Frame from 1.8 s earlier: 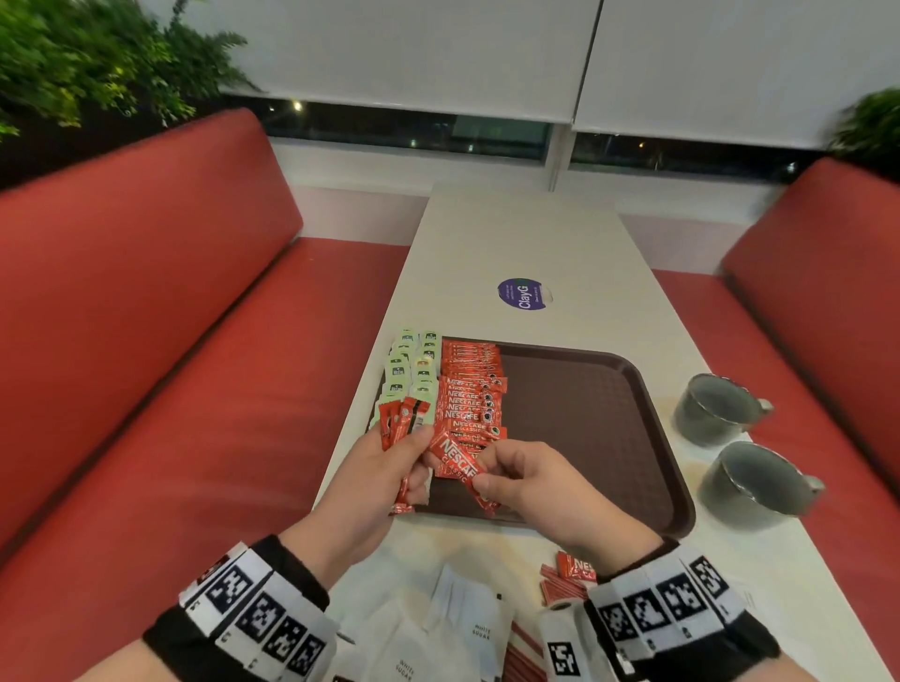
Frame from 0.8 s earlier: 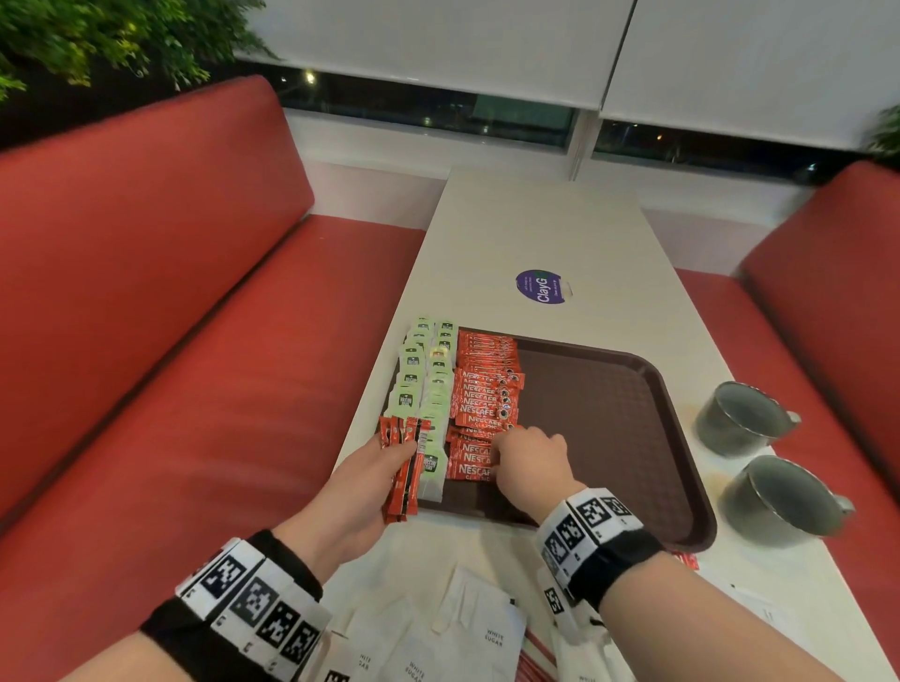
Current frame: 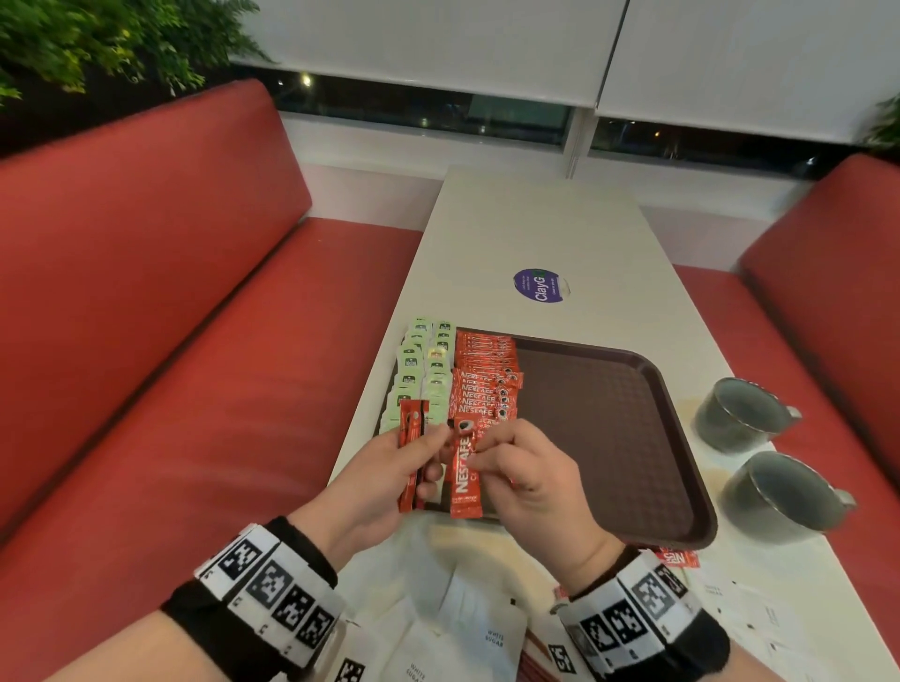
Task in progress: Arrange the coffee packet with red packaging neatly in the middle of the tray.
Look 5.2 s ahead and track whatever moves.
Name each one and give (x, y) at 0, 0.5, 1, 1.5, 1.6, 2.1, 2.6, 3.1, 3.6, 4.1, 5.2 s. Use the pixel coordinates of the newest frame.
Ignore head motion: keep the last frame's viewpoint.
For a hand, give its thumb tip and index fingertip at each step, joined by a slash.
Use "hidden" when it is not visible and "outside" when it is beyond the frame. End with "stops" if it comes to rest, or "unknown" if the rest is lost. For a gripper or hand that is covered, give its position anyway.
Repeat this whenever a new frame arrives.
bunch of red coffee packets: (411, 447) (418, 436) (399, 434) (394, 459) (399, 468) (447, 471) (447, 468) (435, 428) (404, 474) (439, 483) (505, 474)
red Nescafe coffee packet: (465, 470) (463, 481) (492, 470) (482, 475) (482, 474) (484, 491) (484, 491) (484, 491) hidden hidden hidden
red Nescafe coffee packet: hidden hidden hidden hidden hidden hidden (485, 486) (486, 415) (466, 472) (474, 456) hidden
left hand: (448, 427)/(456, 436) (456, 444)/(446, 446) (413, 450)/(429, 440) (411, 467)/(429, 454) (415, 462)/(439, 452) (466, 485)/(483, 456) (470, 485)/(475, 473) (461, 436)/(462, 438) (412, 458)/(432, 443) (433, 470)/(442, 476) (476, 478)/(483, 483)
right hand: (480, 460)/(472, 462) (461, 466)/(469, 435) (526, 456)/(531, 463) (516, 467)/(524, 476) (521, 469)/(524, 479) (466, 440)/(470, 456) (496, 488)/(498, 477) (495, 426)/(493, 430) (484, 478)/(476, 476) (487, 462)/(488, 454) outside

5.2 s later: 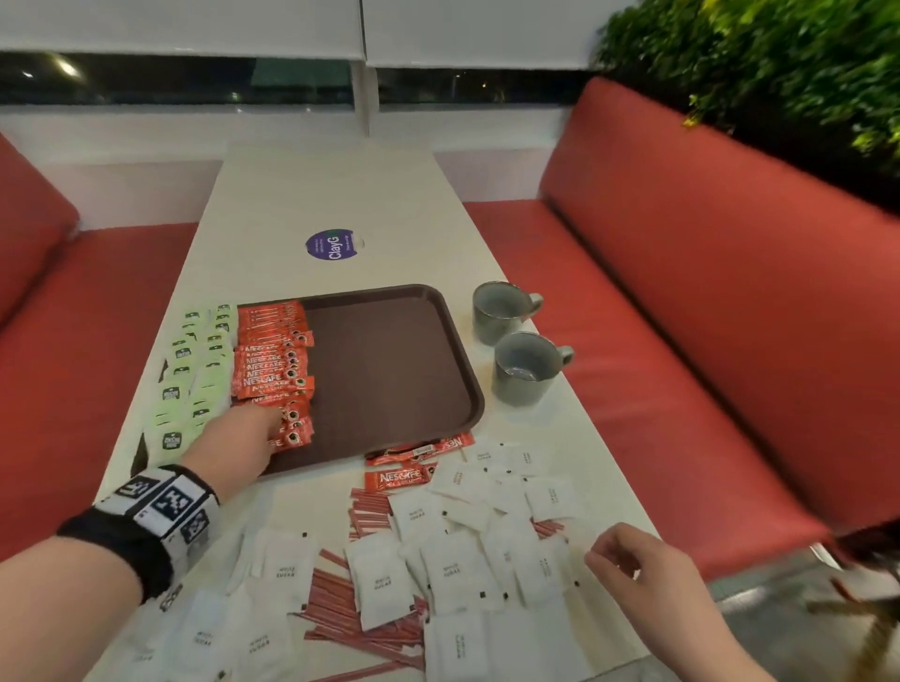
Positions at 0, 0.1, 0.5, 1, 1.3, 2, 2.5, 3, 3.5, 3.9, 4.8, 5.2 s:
bunch of red coffee packets: (419, 450) (419, 450) (419, 450) (420, 452) (423, 464) (319, 474) (292, 514) (233, 548) (296, 450) (251, 438) (116, 534) (164, 487)
red Nescafe coffee packet: (399, 477) (399, 477) (399, 477) (399, 477) (399, 477) (399, 477) (399, 477) (379, 482) (429, 409) (346, 466) (285, 445) (281, 446)
left hand: (259, 441)/(270, 444) (269, 438)/(281, 436) (390, 466)/(386, 461) (390, 462)/(389, 433) (398, 466)/(398, 463) (328, 491)/(337, 487) (298, 506)/(306, 508) (253, 532)/(246, 539) (344, 458)/(341, 460) (283, 451)/(266, 460) (83, 527)/(111, 507) (126, 484)/(152, 471)
right hand: (587, 569)/(600, 580) (601, 571)/(615, 582) (512, 486)/(503, 453) (471, 433)/(465, 438) (462, 438)/(454, 443) (412, 449)/(407, 453) (374, 470)/(364, 467) (395, 479)/(390, 484) (410, 421)/(413, 414) (312, 484)/(319, 481) (267, 434)/(265, 437) (254, 424)/(260, 423)

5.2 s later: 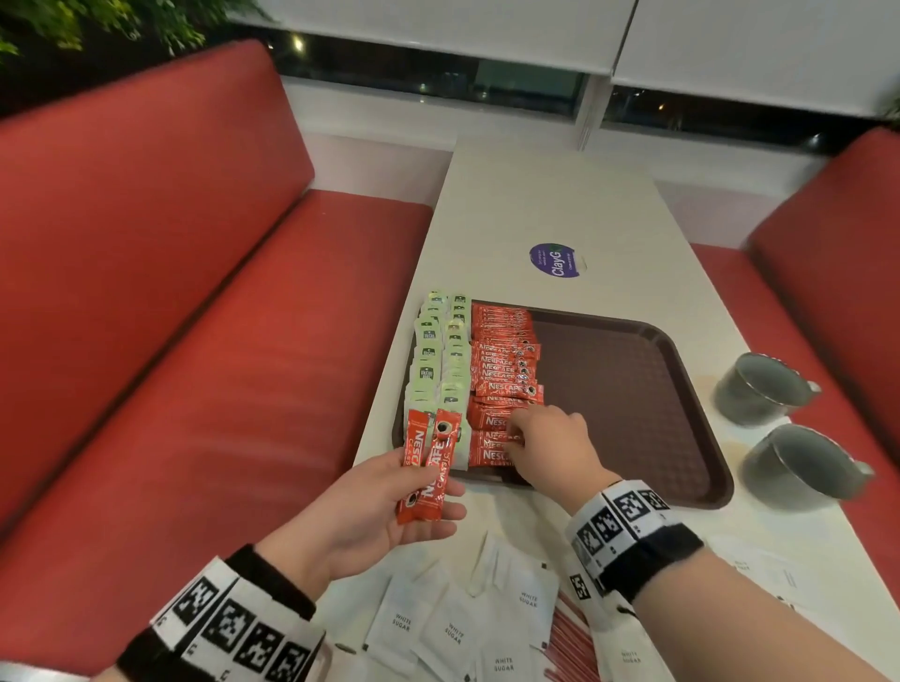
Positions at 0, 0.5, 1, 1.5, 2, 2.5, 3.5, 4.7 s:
bunch of red coffee packets: (427, 465) (458, 426) (429, 439) (458, 445) (508, 415) (497, 445) hidden hidden
red Nescafe coffee packet: hidden (498, 464) (503, 462) (502, 462) (521, 465) hidden hidden hidden
left hand: (439, 466)/(456, 460) (471, 435)/(479, 449) (439, 420)/(448, 436) (454, 444)/(466, 453) (508, 438)/(511, 432) (445, 445)/(437, 432) (416, 460)/(412, 449) (398, 462)/(392, 452)
right hand: (506, 432)/(507, 432) (517, 450)/(512, 447) (526, 457)/(521, 458) (521, 435)/(521, 438) (516, 407)/(521, 395) (517, 454)/(511, 450) (508, 396)/(509, 399) (517, 371)/(512, 368)

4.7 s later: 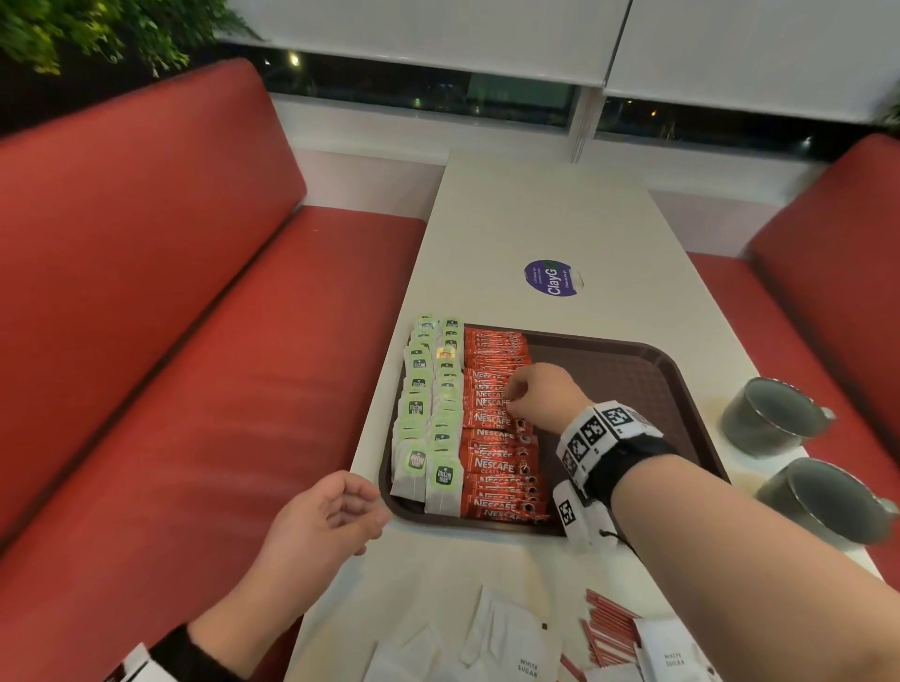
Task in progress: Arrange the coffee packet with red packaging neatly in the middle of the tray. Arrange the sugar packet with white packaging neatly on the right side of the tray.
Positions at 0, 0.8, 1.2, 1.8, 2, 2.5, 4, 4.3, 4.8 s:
left hand: (383, 514)/(376, 503) (345, 540)/(335, 519) (297, 531)/(293, 520) (383, 654)/(383, 640) outside outside outside outside outside
right hand: (513, 402)/(507, 399) (524, 336)/(517, 363) (549, 341)/(553, 360) outside outside outside outside/(852, 656) outside outside

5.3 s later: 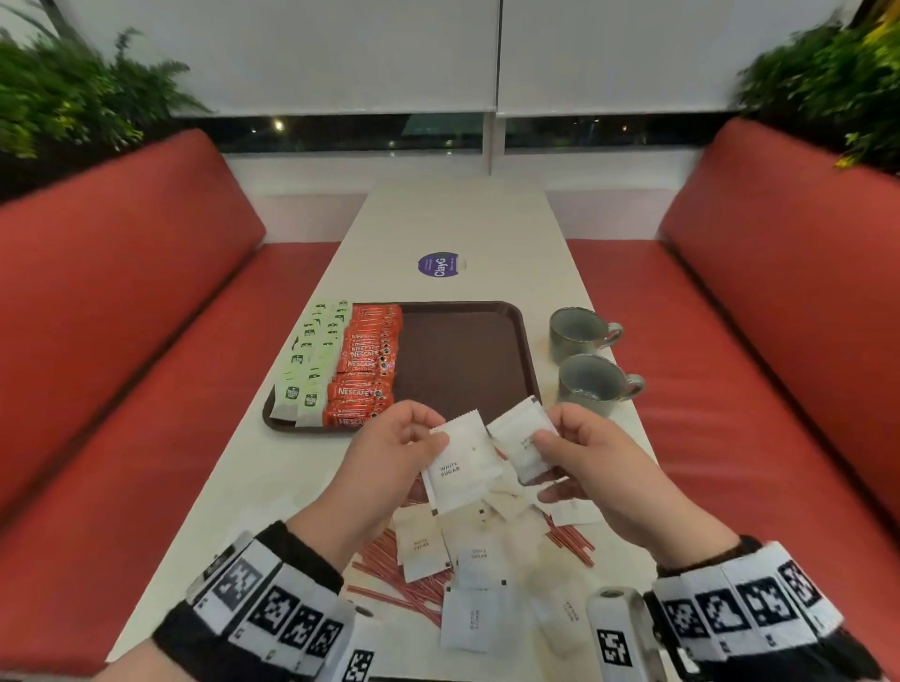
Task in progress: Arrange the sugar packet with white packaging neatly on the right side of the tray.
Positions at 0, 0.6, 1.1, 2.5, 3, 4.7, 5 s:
white sugar packet: (461, 460) (381, 501) (350, 488) (357, 449) (372, 411) (343, 405) (338, 374)
white sugar packet: (525, 437) (466, 443) (366, 467) (427, 490) (429, 438) (418, 311) (402, 297)
left hand: (444, 433)/(446, 429) (399, 468)/(392, 445) (376, 436)/(376, 429) (381, 463)/(388, 455) (400, 420)/(403, 409) (333, 392)/(325, 388) (342, 371)/(340, 367)
right hand: (533, 435)/(530, 444) (469, 444)/(462, 432) (370, 460)/(380, 452) (436, 488)/(442, 489) (429, 434)/(444, 437) (422, 315)/(429, 312) (406, 294)/(406, 300)

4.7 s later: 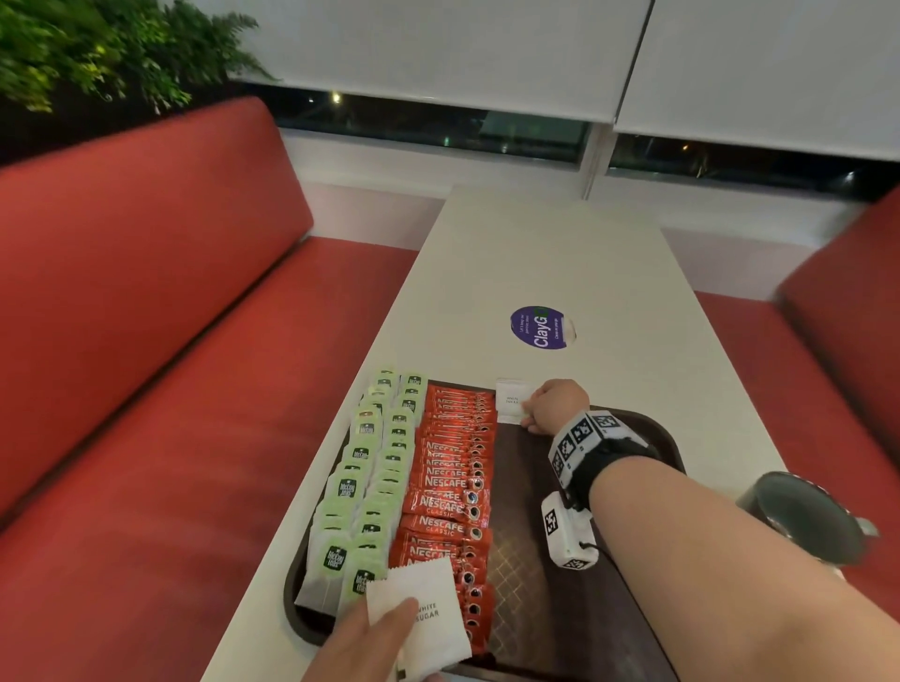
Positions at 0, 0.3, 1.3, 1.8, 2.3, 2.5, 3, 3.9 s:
white sugar packet: (419, 616) (426, 587) (403, 556) (411, 544) (484, 463) (532, 418) (513, 419) (513, 424)
left hand: (404, 584)/(386, 554) (430, 570)/(428, 562) (410, 541)/(411, 520) (420, 526)/(410, 497) (443, 518)/(438, 503) (404, 536)/(407, 531) (319, 608)/(328, 600) outside
right hand: (521, 411)/(530, 406) (520, 400)/(520, 410) (532, 408)/(535, 407) (518, 403)/(516, 411) (506, 463)/(513, 468) (550, 414)/(554, 422) (535, 411)/(534, 413) outside

